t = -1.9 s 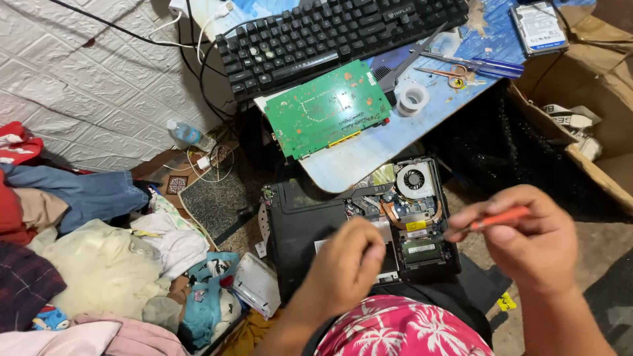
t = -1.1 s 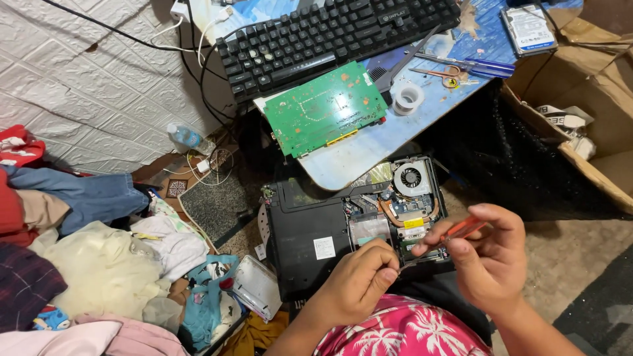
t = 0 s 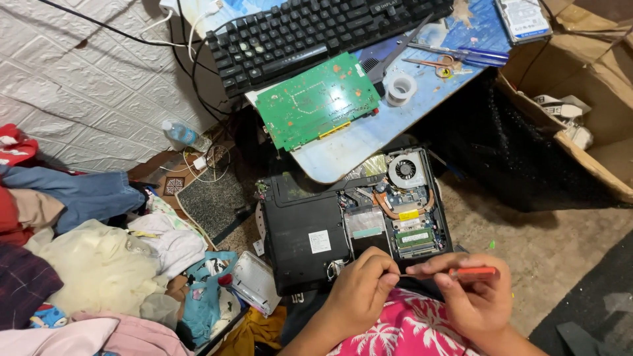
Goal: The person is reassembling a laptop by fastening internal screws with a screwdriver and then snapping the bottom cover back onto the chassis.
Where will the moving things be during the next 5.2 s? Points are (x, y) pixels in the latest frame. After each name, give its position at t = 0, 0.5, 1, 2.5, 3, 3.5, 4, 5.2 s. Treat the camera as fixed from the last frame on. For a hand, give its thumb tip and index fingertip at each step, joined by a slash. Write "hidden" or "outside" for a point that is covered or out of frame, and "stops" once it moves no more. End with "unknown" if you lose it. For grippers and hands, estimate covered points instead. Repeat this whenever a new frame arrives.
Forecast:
red-handled screwdriver: (453, 274) (453, 275) (458, 288) (433, 283) (429, 282) (418, 282) (414, 281) (397, 270)
left hand: (394, 272)/(396, 275) (394, 274)/(393, 275) (392, 269)/(395, 271) (368, 256)/(376, 254) (366, 256)/(374, 254) (387, 273)/(388, 266) (390, 268)/(390, 268) (391, 275)/(379, 255)
right hand: (444, 279)/(461, 265) (425, 279)/(422, 274) (422, 281)/(424, 283) (407, 275)/(413, 278) (402, 275)/(410, 277) (398, 277)/(407, 277) (399, 289)/(403, 259) (419, 294)/(405, 268)

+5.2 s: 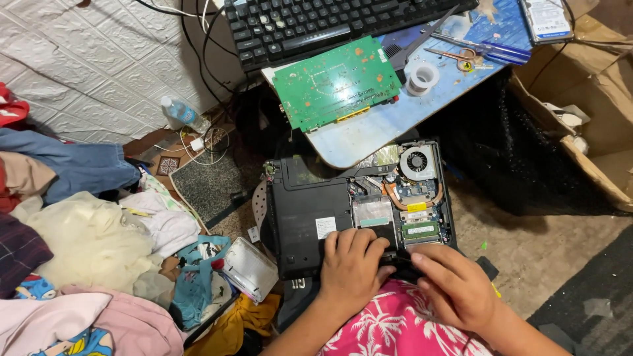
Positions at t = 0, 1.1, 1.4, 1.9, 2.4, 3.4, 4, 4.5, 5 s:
left hand: (396, 265)/(384, 245) (382, 258)/(384, 254) (384, 257)/(381, 257) (385, 254)/(376, 260) (383, 257)/(381, 255) (381, 258)/(384, 252) (385, 256)/(380, 258) (386, 265)/(392, 250) (386, 265)/(393, 251)
right hand: (427, 284)/(415, 257) (431, 279)/(415, 258) (428, 277)/(411, 255) (413, 277)/(410, 261) (423, 276)/(406, 258) (422, 274)/(404, 261) (426, 269)/(407, 251) (420, 270)/(406, 258) (424, 276)/(405, 260)

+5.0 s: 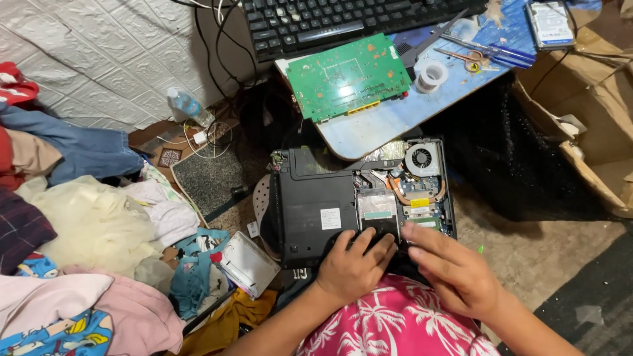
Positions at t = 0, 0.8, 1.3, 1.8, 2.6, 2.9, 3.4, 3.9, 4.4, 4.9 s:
red-handled screwdriver: hidden hidden (406, 255) (406, 254) (408, 253) (408, 253) (409, 251) (411, 254) (415, 253) (443, 244)
left hand: (389, 259)/(396, 246) (391, 257)/(396, 244) (390, 254)/(395, 246) (381, 248)/(388, 238) (381, 248)/(384, 234) (382, 248)/(385, 234) (387, 254)/(384, 234) (383, 245)/(386, 239) (394, 256)/(390, 245) (398, 251)/(398, 251)
right hand: (428, 269)/(410, 252) (416, 267)/(412, 254) (425, 275)/(415, 247) (418, 269)/(415, 258) (420, 269)/(417, 256) (427, 265)/(417, 255) (422, 271)/(414, 247) (425, 278)/(420, 250) (428, 262)/(421, 251) (457, 245)/(457, 230)

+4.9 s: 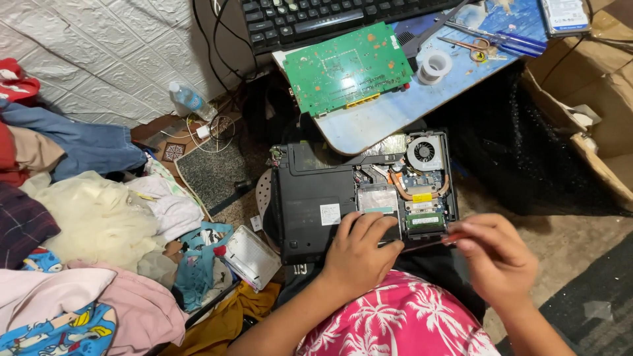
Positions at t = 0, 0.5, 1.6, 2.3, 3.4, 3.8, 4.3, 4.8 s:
red-handled screwdriver: (445, 240) (460, 238) (481, 184) (503, 201) (501, 212) (502, 213) (499, 214) (449, 258)
left hand: (400, 247)/(399, 246) (401, 246)/(398, 247) (410, 84)/(398, 96) (453, 49)/(438, 40) (436, 39)/(445, 46) (435, 38)/(444, 46) (466, 37)/(463, 30) (413, 124)/(416, 128)
right hand: (460, 241)/(460, 226) (475, 236)/(477, 224) (499, 179)/(503, 163) (523, 195)/(526, 182) (515, 207)/(518, 193) (515, 207)/(517, 194) (517, 206)/(521, 193) (455, 257)/(455, 229)

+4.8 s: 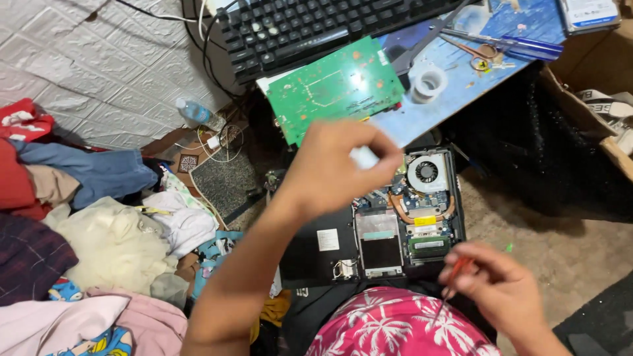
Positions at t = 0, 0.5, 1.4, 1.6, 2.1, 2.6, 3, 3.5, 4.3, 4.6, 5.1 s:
red-handled screwdriver: (452, 282) (494, 281) (464, 298) (455, 298) (449, 291) (422, 290) (420, 285) (415, 282) (410, 281) stops
tiny screw: hidden (390, 273) (401, 283) (402, 282) (403, 280) hidden hidden hidden hidden hidden hidden
left hand: (394, 160)/(398, 164) (382, 271)/(381, 262) (398, 282)/(396, 278) (397, 280)/(399, 276) (401, 280)/(403, 274) (387, 279)/(411, 270) (397, 274)/(409, 264) (391, 273)/(406, 261) (392, 276)/(400, 257) (393, 275)/(394, 265) (392, 277)/(394, 267)
right hand: (459, 281)/(458, 251) (496, 287)/(564, 275) (450, 303)/(505, 308) (440, 303)/(481, 306) (439, 299)/(469, 292) (427, 302)/(444, 297) (424, 298)/(439, 293) (422, 295)/(435, 290) (418, 296)/(426, 289) (417, 300)/(422, 292) (416, 306)/(417, 295)

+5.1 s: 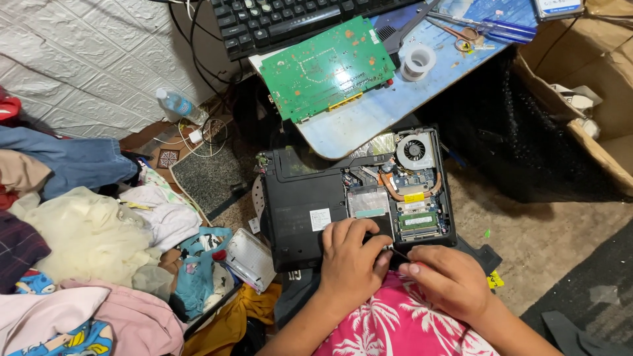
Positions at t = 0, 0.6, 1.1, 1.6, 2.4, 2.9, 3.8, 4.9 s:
right hand: (411, 279)/(412, 265) (405, 283)/(402, 258) (413, 290)/(396, 271) (413, 291)/(401, 263) (419, 283)/(397, 265) (418, 284)/(410, 261) (418, 284)/(399, 267) (417, 270)/(399, 258)

